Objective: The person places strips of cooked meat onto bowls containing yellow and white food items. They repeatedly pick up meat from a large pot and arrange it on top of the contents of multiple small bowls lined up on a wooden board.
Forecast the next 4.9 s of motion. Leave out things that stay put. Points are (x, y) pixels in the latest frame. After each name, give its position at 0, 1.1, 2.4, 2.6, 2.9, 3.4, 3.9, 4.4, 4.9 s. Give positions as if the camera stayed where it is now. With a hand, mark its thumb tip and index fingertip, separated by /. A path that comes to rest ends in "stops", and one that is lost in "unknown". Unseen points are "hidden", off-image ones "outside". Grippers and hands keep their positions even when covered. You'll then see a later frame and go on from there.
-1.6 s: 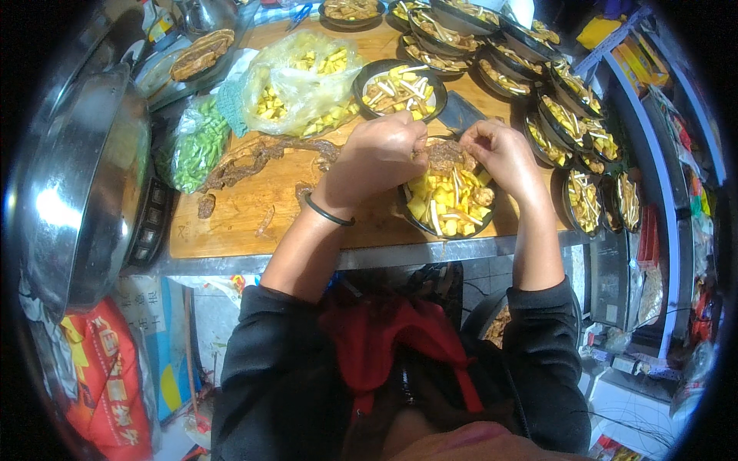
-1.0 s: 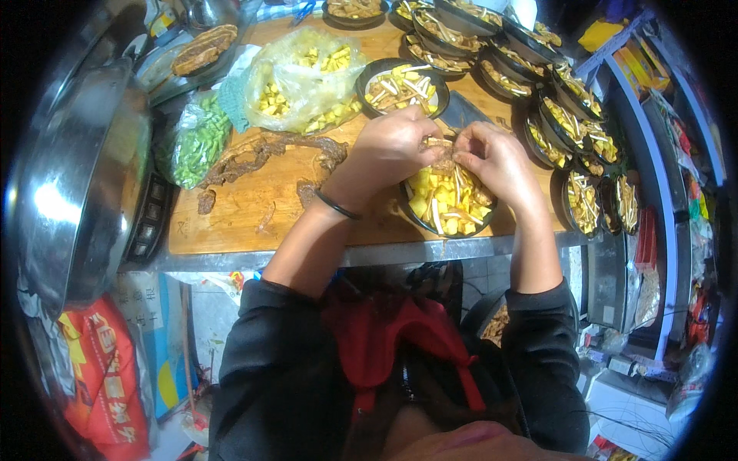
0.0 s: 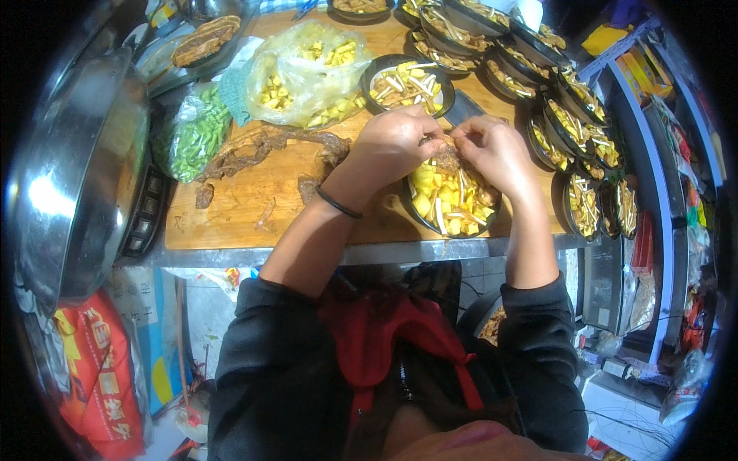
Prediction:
left hand: (439, 147)/(435, 140) (445, 150)/(447, 138) (422, 118)/(426, 110) (422, 114)/(425, 103) (380, 141)/(383, 129) (407, 204)/(406, 191) (430, 214)/(425, 208) (446, 229)/(442, 221) (249, 160)/(250, 150)
right hand: (461, 141)/(461, 134) (467, 150)/(470, 142) (478, 164)/(475, 148) (479, 159)/(474, 147) (489, 173)/(484, 158) (501, 209)/(502, 198) (471, 210)/(472, 204) (476, 207)/(474, 199) (521, 214)/(521, 206)

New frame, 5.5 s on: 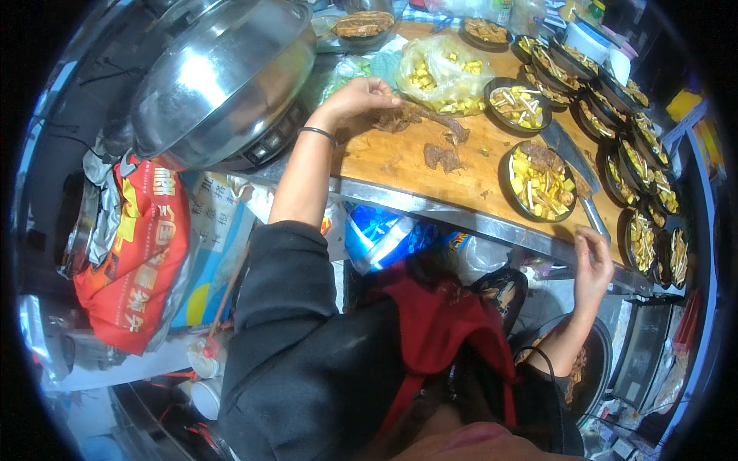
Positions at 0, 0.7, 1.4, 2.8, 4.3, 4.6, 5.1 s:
wide light brown meat slice: hidden hidden (534, 394) (547, 172) stops
long dark meat strip: (409, 113) (408, 139) stops
left hand: (397, 103)/(390, 99) (395, 97)/(392, 100) (401, 83)/(399, 73) (539, 162)/(541, 155) (519, 140)/(519, 137) (527, 172)/(528, 166) (517, 155)/(520, 148)
right hand: (580, 239)/(580, 232) (521, 222)/(518, 213) (531, 391)/(535, 391) (556, 175)/(558, 172) (567, 171)/(567, 163) stops

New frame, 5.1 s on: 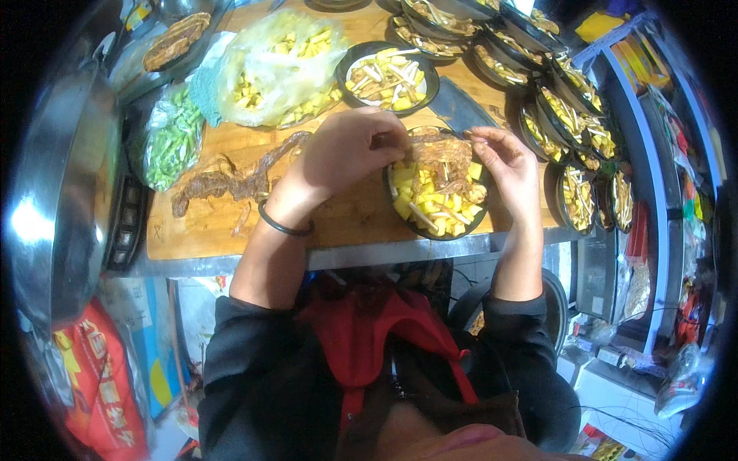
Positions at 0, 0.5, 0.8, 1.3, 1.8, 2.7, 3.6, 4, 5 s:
dark brown meat piece: (299, 193) (299, 193) (299, 193) (299, 193) (299, 193) (299, 193) (323, 193) (325, 204) (375, 204)
left hand: (398, 156)/(401, 144) (403, 149)/(404, 144) (417, 148)/(416, 141) (418, 162)/(420, 154) (404, 131)/(402, 124) (291, 162)/(291, 150) (319, 202)/(328, 180) (311, 195)/(323, 173) (359, 214)/(360, 204)
right hand: (473, 149)/(472, 132) (469, 147)/(468, 140) (468, 184)/(468, 165) (482, 189)/(478, 174) (470, 208)/(462, 193) (534, 235)/(532, 224) (334, 202)/(336, 171) (334, 206)/(336, 187) (390, 209)/(397, 198)

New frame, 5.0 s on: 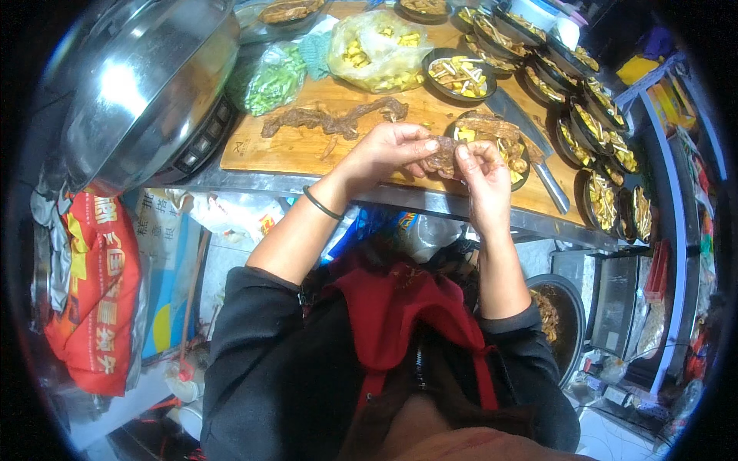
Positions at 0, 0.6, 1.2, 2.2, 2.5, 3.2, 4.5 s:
steel cleaver: (520, 122) (520, 122) (522, 121) (452, 69) (409, 77) (449, 164) (541, 130)
dark brown meat piece: (442, 158) (456, 165) (414, 158) hidden hidden (410, 165) (428, 147)
pale brown meat slice: (533, 148) (533, 148) (533, 148) (494, 104) (457, 109) (309, 124) (309, 124)
left hand: (431, 153)/(432, 150) (448, 150)/(449, 145) (381, 124)/(385, 114) (421, 164)/(434, 150) (439, 135)/(454, 123) (399, 180)/(404, 169) (428, 147)/(429, 140)
right hand: (456, 154)/(461, 149) (470, 163)/(472, 149) (554, 188)/(556, 160) (522, 145)/(516, 105) (481, 145)/(473, 99) (502, 224)/(499, 186) (556, 182)/(560, 163)

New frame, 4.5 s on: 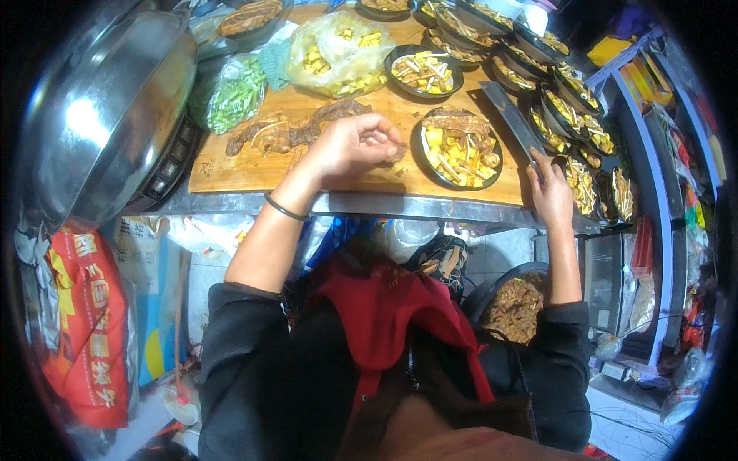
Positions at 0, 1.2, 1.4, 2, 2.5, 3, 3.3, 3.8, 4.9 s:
steel cleaver: (512, 120) (490, 113) stops
dark brown meat piece: (394, 151) (443, 128) (444, 127) (451, 126) (457, 125) stops
small brown meat offcut: hidden hidden hidden (382, 159) (395, 151) (478, 127) stops
left hand: (395, 151)/(396, 144) (433, 126)/(426, 123) (424, 119)/(419, 119) (374, 152)/(369, 145) (389, 153)/(381, 151) (472, 140)/(459, 134) (466, 132)/(458, 122) (462, 130)/(461, 127) (406, 78)/(409, 69)
right hand: (531, 171)/(534, 152) (456, 127)/(460, 124) (468, 122)/(470, 118) (444, 148)/(445, 140) (408, 174)/(408, 142) (482, 138)/(483, 125) (481, 131)/(490, 123) (490, 129)/(501, 119) (513, 153)/(514, 148)

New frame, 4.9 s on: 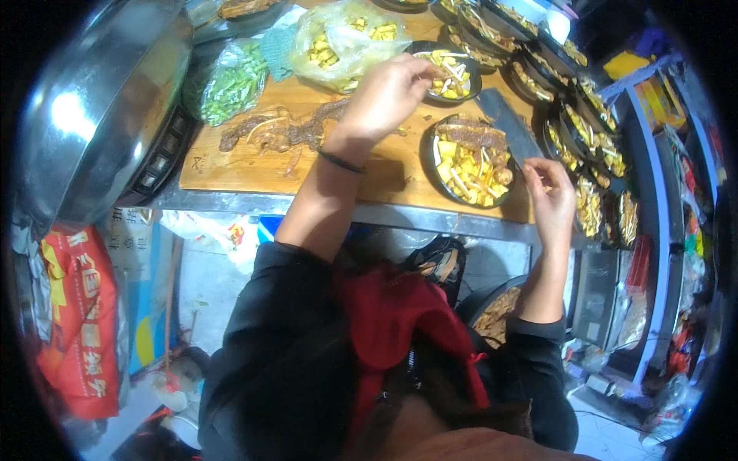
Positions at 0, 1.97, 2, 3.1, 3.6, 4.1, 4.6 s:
long light brown meat strip: hidden (472, 356) (477, 357) (555, 342) (501, 126) (359, 142) (349, 143)
left hand: (423, 80)/(427, 70) (372, 99)/(373, 92) (370, 100)/(372, 93) (373, 101)/(378, 95) (483, 138)/(489, 78) (327, 149)/(329, 139) (304, 138)/(315, 125)
right hand: (528, 171)/(529, 165) (479, 347)/(479, 352) (481, 350)/(482, 354) (568, 344)/(569, 330) (535, 132)/(517, 121) (398, 111)/(406, 95) (530, 180)/(534, 155)

